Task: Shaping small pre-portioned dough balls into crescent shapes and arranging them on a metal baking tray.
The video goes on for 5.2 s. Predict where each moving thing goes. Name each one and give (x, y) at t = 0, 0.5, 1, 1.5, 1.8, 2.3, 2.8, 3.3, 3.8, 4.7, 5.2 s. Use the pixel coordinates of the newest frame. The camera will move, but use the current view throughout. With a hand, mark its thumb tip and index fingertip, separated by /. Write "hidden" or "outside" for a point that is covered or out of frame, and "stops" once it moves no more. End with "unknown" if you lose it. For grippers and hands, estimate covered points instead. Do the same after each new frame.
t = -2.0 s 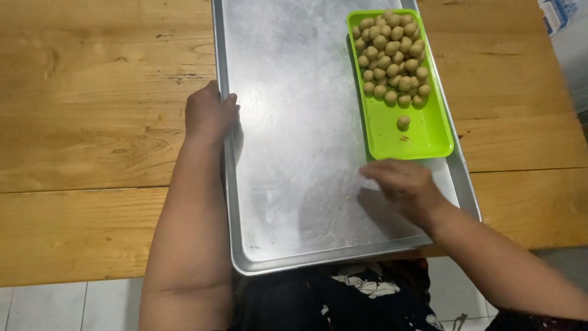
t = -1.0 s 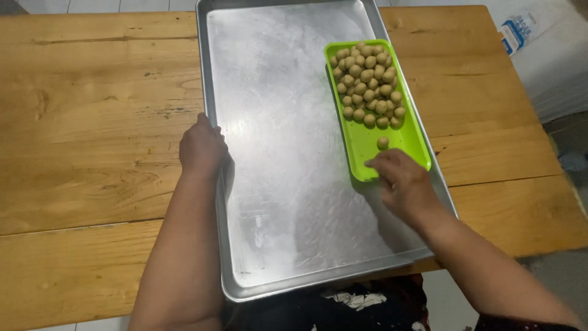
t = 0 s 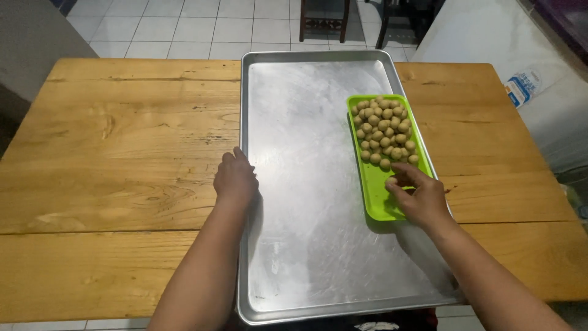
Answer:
small tan dough ball: (391, 183) (308, 200) hidden hidden hidden (293, 188) (302, 194) (308, 198) (309, 205) (313, 201) hidden
left hand: (253, 172)/(236, 153) (264, 153)/(323, 157) (281, 211)/(308, 160) (282, 160)/(336, 152) (280, 156)/(332, 156) (265, 153)/(312, 147) (280, 154)/(327, 154) (280, 155)/(337, 160) (287, 160)/(332, 168) (298, 157)/(336, 163) (275, 167)/(328, 158)
right hand: (389, 185)/(393, 167) (338, 177)/(318, 138) (292, 239)/(302, 162) (298, 229)/(320, 151) (292, 240)/(314, 163) (339, 153)/(332, 151) (344, 233)/(341, 229) (385, 200)/(376, 194) (315, 206)/(305, 199) (394, 200)/(388, 194) (295, 256)/(296, 184)

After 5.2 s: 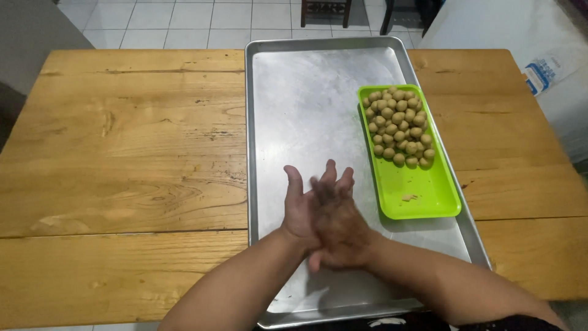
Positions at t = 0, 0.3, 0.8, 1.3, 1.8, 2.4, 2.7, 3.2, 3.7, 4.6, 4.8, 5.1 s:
left hand: (289, 169)/(344, 158) (293, 184)/(344, 150) (304, 201)/(344, 158) (303, 184)/(344, 169) (308, 179)/(349, 166) (307, 180)/(357, 167) (267, 218)/(330, 159) (306, 190)/(356, 163) (305, 185)/(366, 175) (307, 175)/(353, 165) (311, 176)/(346, 164) (309, 183)/(358, 167)
right hand: (314, 265)/(314, 188) (308, 281)/(318, 192) (321, 228)/(356, 147) (314, 283)/(330, 195) (331, 196)/(361, 150) (313, 250)/(340, 173) (312, 275)/(331, 196) (324, 206)/(362, 149) (304, 275)/(323, 198) (332, 217)/(365, 142) (317, 289)/(326, 203) (313, 271)/(331, 179)

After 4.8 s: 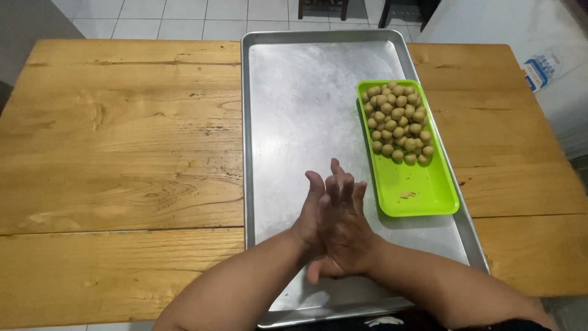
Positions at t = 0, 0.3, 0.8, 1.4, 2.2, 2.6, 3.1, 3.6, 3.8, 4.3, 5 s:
small tan dough ball: hidden hidden hidden (326, 205) (327, 163) (272, 100) (255, 92) (258, 92) stops
left hand: (309, 172)/(344, 160) (307, 180)/(357, 163) (298, 197)/(349, 145) (280, 162)/(326, 153) (312, 148)/(305, 131) (300, 157)/(291, 144) (301, 161)/(289, 148) (303, 164)/(292, 149) (303, 164)/(294, 150) (321, 172)/(312, 157) (327, 150)/(339, 159)
right hand: (315, 287)/(325, 200) (311, 269)/(330, 176) (327, 208)/(357, 131) (326, 221)/(333, 190) (322, 162)/(323, 154) (276, 100)/(278, 96) (260, 93)/(261, 85) (269, 97)/(269, 88) (276, 105)/(279, 87) (422, 131)/(426, 119) (387, 151)/(396, 137)

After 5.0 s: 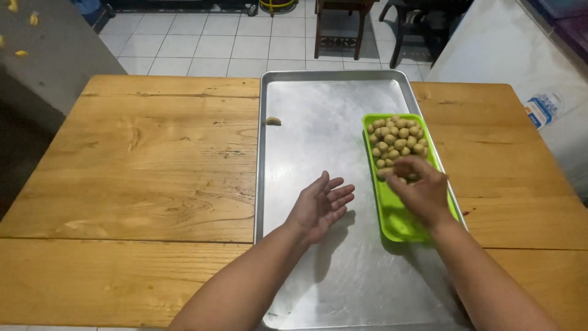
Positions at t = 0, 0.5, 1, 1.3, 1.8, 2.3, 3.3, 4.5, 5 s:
small tan dough ball: (386, 173) hidden hidden hidden hidden hidden hidden (333, 218) (335, 223)
left hand: (329, 173)/(342, 183) (289, 174)/(332, 177) (312, 181)/(351, 184) (304, 201)/(350, 167) (304, 195)/(362, 178) (314, 180)/(364, 160) (317, 226)/(339, 178) (298, 175)/(350, 174) (341, 178)/(340, 165)
right hand: (386, 177)/(394, 164) (309, 256)/(310, 184) (317, 248)/(347, 169) (327, 230)/(357, 162) (303, 290)/(320, 207) (324, 213)/(358, 166) (319, 255)/(346, 175) (347, 223)/(351, 158) (340, 229)/(337, 221)

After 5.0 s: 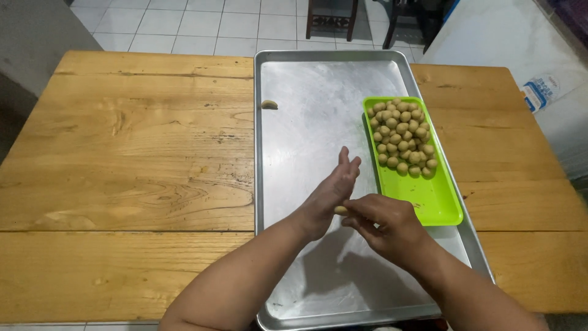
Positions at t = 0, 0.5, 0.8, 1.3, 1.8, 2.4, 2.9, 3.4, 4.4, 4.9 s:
small tan dough ball: (341, 211) (339, 198) (317, 165) (292, 128) (266, 118) (269, 120) (270, 124) (302, 187) (323, 204) hidden
left hand: (350, 164)/(344, 150) (326, 161)/(344, 154) (334, 165)/(335, 154) (264, 143)/(266, 136) (267, 142)/(268, 138) (256, 151)/(250, 137) (253, 138)/(246, 134) (293, 147)/(323, 150) (315, 155)/(348, 171) (297, 167)/(346, 169)
right hand: (346, 217)/(343, 208) (343, 205)/(337, 190) (338, 202)/(333, 198) (296, 130)/(298, 122) (269, 120)/(270, 111) (281, 126)/(280, 113) (278, 128)/(276, 119) (303, 184)/(295, 181) (420, 212)/(420, 207) (314, 265)/(314, 177)

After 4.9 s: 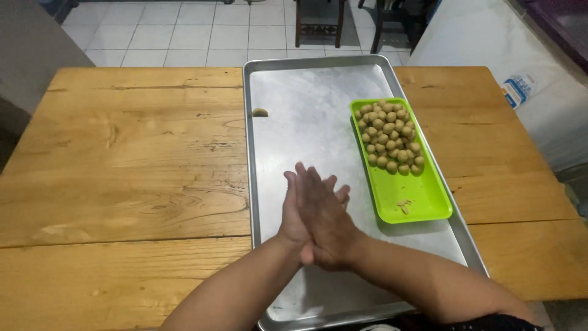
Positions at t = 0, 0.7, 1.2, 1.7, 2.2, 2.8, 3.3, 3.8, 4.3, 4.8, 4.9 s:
small tan dough ball: hidden hidden hidden hidden (329, 209) (325, 210) (323, 211) (322, 200) (321, 189) (263, 127) (259, 127)
left hand: (285, 170)/(334, 170) (295, 184)/(357, 157) (295, 195)/(339, 164) (284, 201)/(341, 151) (284, 177)/(341, 169) (299, 231)/(323, 173) (284, 174)/(329, 173) (326, 177)/(331, 163) (299, 162)/(301, 153) (243, 145)/(246, 138) (244, 146)/(245, 138)
right hand: (304, 262)/(300, 178) (303, 264)/(329, 183) (328, 211)/(356, 145) (315, 243)/(334, 163) (358, 195)/(358, 136) (324, 189)/(344, 145) (320, 225)/(324, 199) (329, 210)/(323, 204) (323, 190)/(321, 183) (266, 129)/(267, 124) (263, 128)/(264, 124)

